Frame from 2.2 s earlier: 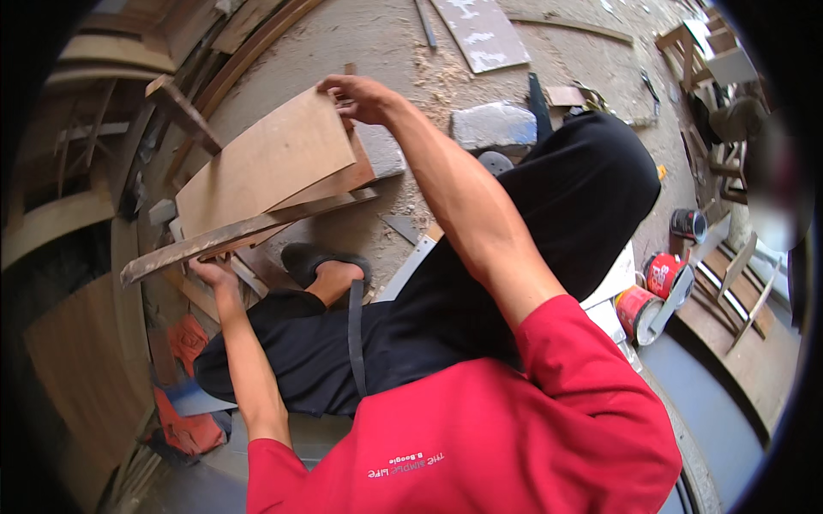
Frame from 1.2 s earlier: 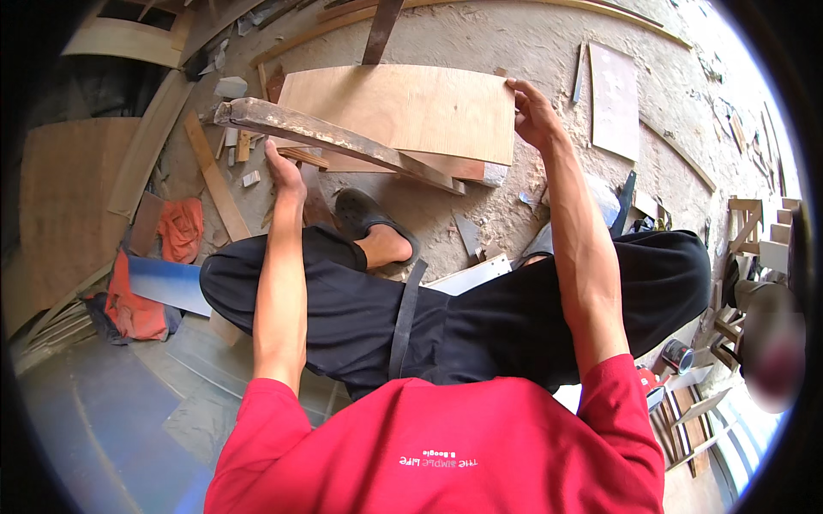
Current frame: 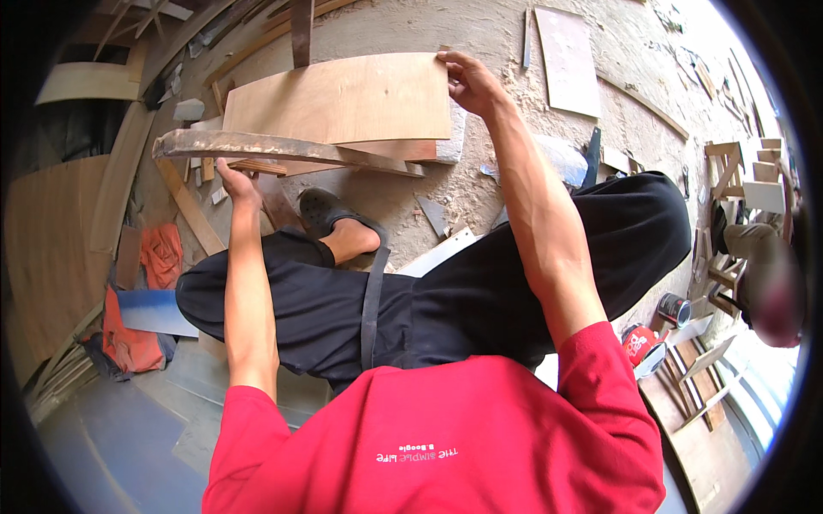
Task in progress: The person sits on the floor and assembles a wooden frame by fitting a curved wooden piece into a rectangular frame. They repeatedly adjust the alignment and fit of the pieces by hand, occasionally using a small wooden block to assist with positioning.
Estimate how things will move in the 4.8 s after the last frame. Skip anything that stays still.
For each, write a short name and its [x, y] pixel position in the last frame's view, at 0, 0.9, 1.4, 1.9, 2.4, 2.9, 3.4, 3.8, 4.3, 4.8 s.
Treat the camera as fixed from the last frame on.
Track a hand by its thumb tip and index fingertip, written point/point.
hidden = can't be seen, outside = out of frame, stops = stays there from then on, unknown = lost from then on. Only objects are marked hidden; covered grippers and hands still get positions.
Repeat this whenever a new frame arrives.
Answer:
wooden frame with two plywood shelves and dark legs: [337, 109] [336, 107] [349, 116] [338, 109] [365, 110] [401, 78] [447, 24] [448, 18] [408, 36] [358, 77]
reddish-brown wooden spacer strip: [261, 167] [258, 166] [242, 175] [241, 189] [241, 204] [241, 220] [359, 179] [359, 169] hidden hidden
pale wooden spacer strip: [445, 51] [449, 49] [497, 115] [461, 186] [461, 186] [461, 186] [461, 186] [461, 186] hidden hidden
left hand: [216, 160]/[234, 146] [219, 160]/[235, 149] [229, 164]/[236, 157] [233, 149]/[246, 146] [215, 128]/[237, 134] [255, 127]/[252, 143] [334, 145]/[329, 153] [279, 122]/[271, 129] [222, 72]/[283, 37] [216, 92]/[260, 76]
right hand: [442, 54]/[436, 56] [443, 54]/[434, 61] [515, 98]/[507, 110] [404, 148]/[409, 124] [384, 106]/[390, 114] [441, 64]/[434, 74] [474, 33]/[474, 47] [432, 55]/[453, 56] [329, 101]/[335, 67] [309, 144]/[307, 123]

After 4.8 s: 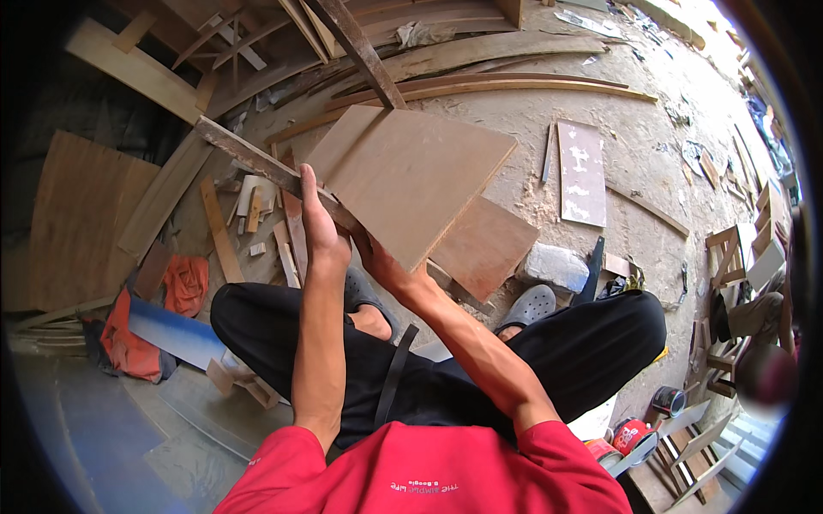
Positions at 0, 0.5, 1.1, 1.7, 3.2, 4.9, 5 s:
wooden frame with two plywood shelves and dark legs: [409, 186] [406, 187] [409, 189] [419, 204] [426, 181] [370, 199] [370, 206]
left hand: [302, 169]/[333, 164] [303, 170]/[335, 178] [294, 179]/[337, 182] [286, 191]/[335, 186] [324, 208]/[393, 181] [433, 209]/[431, 218] [439, 212]/[434, 210]
right hand: [362, 231]/[364, 214] [352, 239]/[355, 208] [360, 240]/[359, 222] [361, 256]/[360, 236] [491, 189]/[496, 183] [407, 208]/[417, 194] [414, 199]/[418, 190]

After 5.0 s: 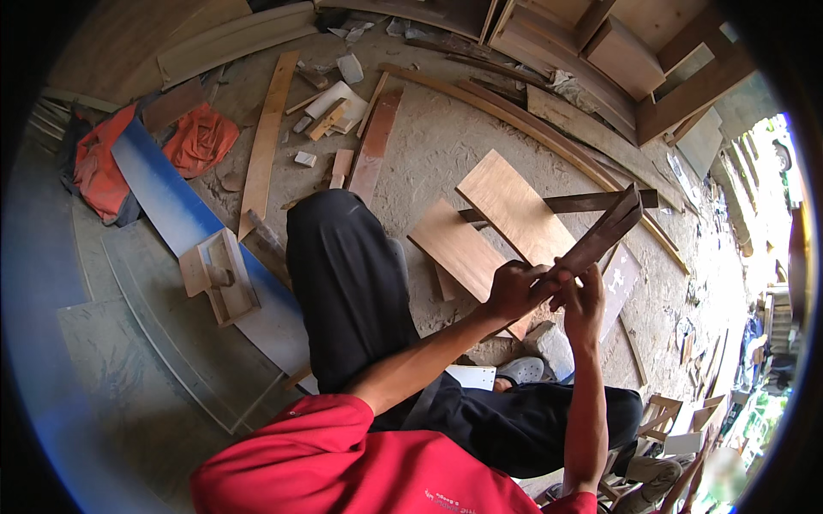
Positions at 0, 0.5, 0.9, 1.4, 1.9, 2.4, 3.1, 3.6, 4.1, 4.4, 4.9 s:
wooden frame with two plywood shelves and dark legs: [509, 234] [568, 236] [591, 242] [574, 242] [567, 238] [569, 237] [567, 239] [576, 245] [563, 236] [569, 240] [577, 216]
left hand: [561, 285]/[550, 275] [506, 190]/[505, 188] [539, 148]/[515, 153] [533, 181]/[514, 185] [519, 180]/[505, 183] [521, 175]/[507, 182] [500, 165]/[495, 172] [490, 236]/[486, 231] [564, 283]/[560, 277] [572, 278]/[566, 276] [569, 198]/[566, 202]
right hand: [568, 270]/[567, 261] [622, 271]/[618, 260] [610, 266]/[615, 252] [583, 277]/[590, 265] [573, 268]/[581, 257] [571, 270]/[586, 257] [570, 278]/[581, 266] [574, 273]/[580, 262] [590, 285]/[588, 269] [625, 303]/[631, 296] [605, 319]/[611, 317]

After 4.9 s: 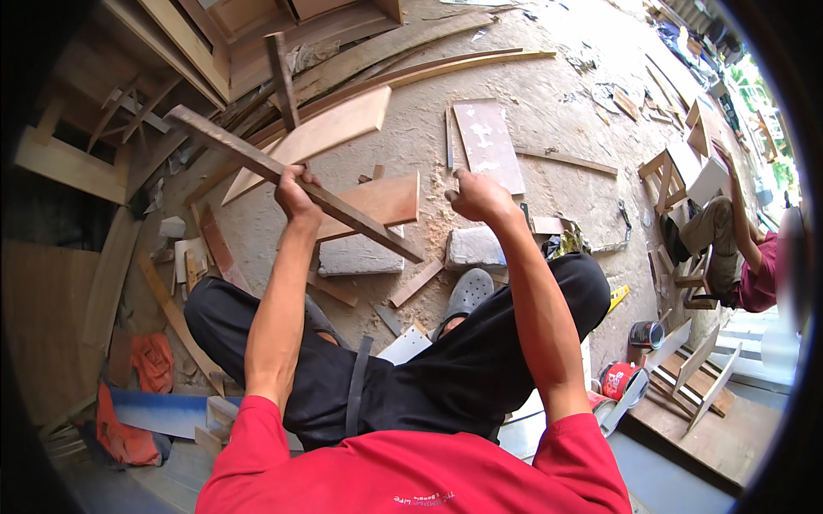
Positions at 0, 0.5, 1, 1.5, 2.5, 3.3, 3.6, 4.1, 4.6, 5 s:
wooden frame with two plywood shelves and dark legs: [321, 167] [262, 171] [255, 183] [257, 192] [249, 202] [264, 185] [293, 181] [307, 175] [293, 197] [307, 201]
small brown wooden block: [378, 171] [378, 171] hidden hidden [385, 179] [439, 177] [458, 140] [434, 217] [387, 247] [390, 251]
left hand: [299, 167]/[300, 173] [201, 198]/[206, 205] [211, 218]/[216, 224] [226, 213]/[228, 218] [206, 223]/[210, 225] [223, 211]/[237, 214] [214, 203]/[258, 193] [206, 206]/[235, 174] [214, 199]/[229, 181] [235, 197]/[253, 181]
right hand: [448, 195]/[462, 183] [390, 234]/[412, 206] [401, 230]/[401, 204] [402, 238]/[411, 230] [380, 197]/[395, 193] [435, 197]/[441, 186] [437, 158]/[443, 167] [417, 226]/[428, 226] [384, 256]/[389, 240] [386, 262]/[389, 246]

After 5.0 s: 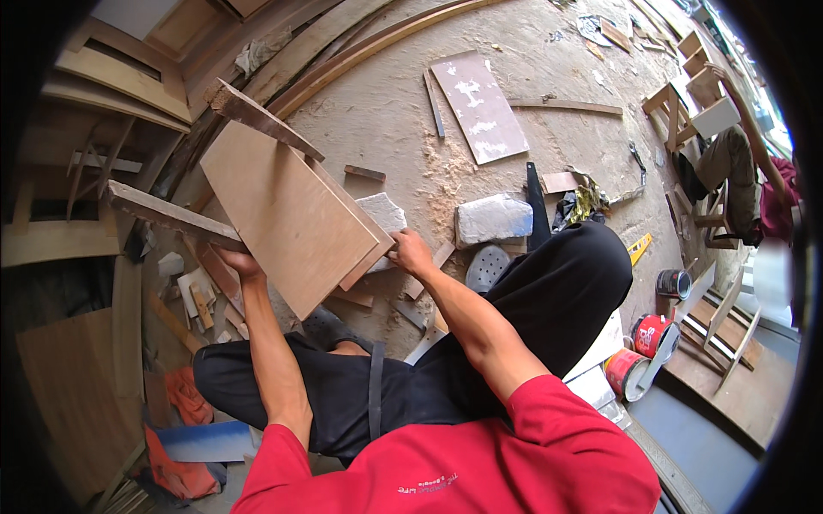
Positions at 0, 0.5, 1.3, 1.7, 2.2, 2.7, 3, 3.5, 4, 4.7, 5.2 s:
wooden frame with two plywood shelves and dark legs: [289, 216] [283, 217] [242, 236] [258, 211] [245, 206] [239, 203] [250, 193] [245, 185] [259, 178] [269, 174] [302, 169]
small brown wooden block: [392, 243] [388, 245] [344, 275] hidden hidden hidden hidden hidden [302, 259] stops
left hand: [212, 237]/[227, 211] [207, 236]/[220, 210] [171, 263]/[183, 238] [177, 237]/[202, 199] [192, 197]/[206, 214] [183, 171]/[197, 180] [185, 183]/[204, 187] [181, 172]/[205, 174] [223, 143]/[225, 149] [220, 228]/[196, 242] [280, 254]/[288, 254]
right hand: [391, 255]/[391, 237] [389, 254]/[388, 236] [333, 279]/[333, 267] [341, 265]/[345, 265] [313, 263]/[319, 262] [285, 274]/[293, 264] [293, 276]/[301, 277] [286, 262]/[288, 268] [303, 264]/[296, 260] [290, 251]/[292, 258] [295, 249]/[296, 252]

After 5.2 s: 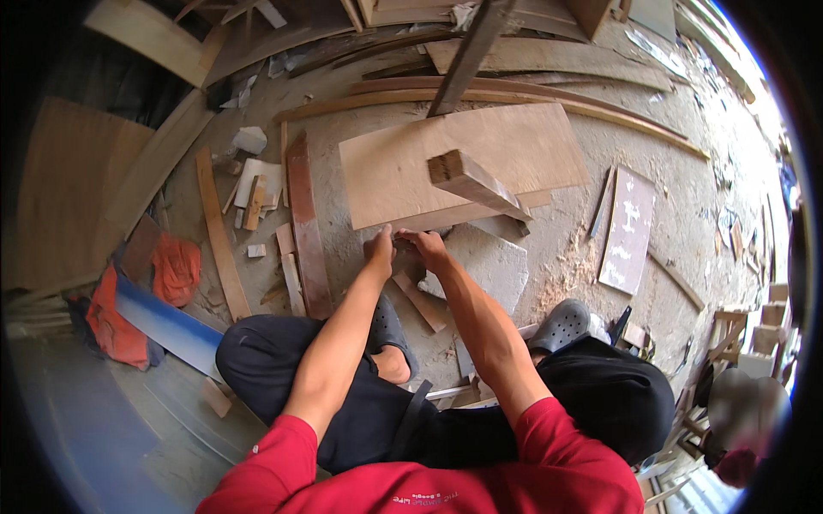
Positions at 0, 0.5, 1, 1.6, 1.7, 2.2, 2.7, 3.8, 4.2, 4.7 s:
wooden frame with two plywood shelves and dark legs: [460, 164] [466, 169] [474, 166] [469, 171] [472, 168] [454, 168] [434, 166] [420, 167] stops
small dark wooden block: [521, 227] [521, 227] [521, 227] [521, 227] [521, 227] [530, 229] [515, 235] [537, 160] [533, 155] [529, 157]
left hand: [385, 225]/[390, 229] [394, 230]/[398, 240] [399, 231]/[398, 234] [400, 233]/[399, 238] [402, 233]/[401, 236] [397, 233]/[391, 238] [386, 228]/[378, 232] [375, 232]/[372, 237] stops
right hand: [404, 233]/[400, 234] [409, 249]/[406, 240] [412, 243]/[412, 236] [410, 245]/[408, 236] [411, 245]/[409, 235] [521, 236]/[526, 240] [526, 244]/[524, 241] [523, 165]/[522, 157] [519, 158]/[514, 146] [518, 158]/[512, 150]

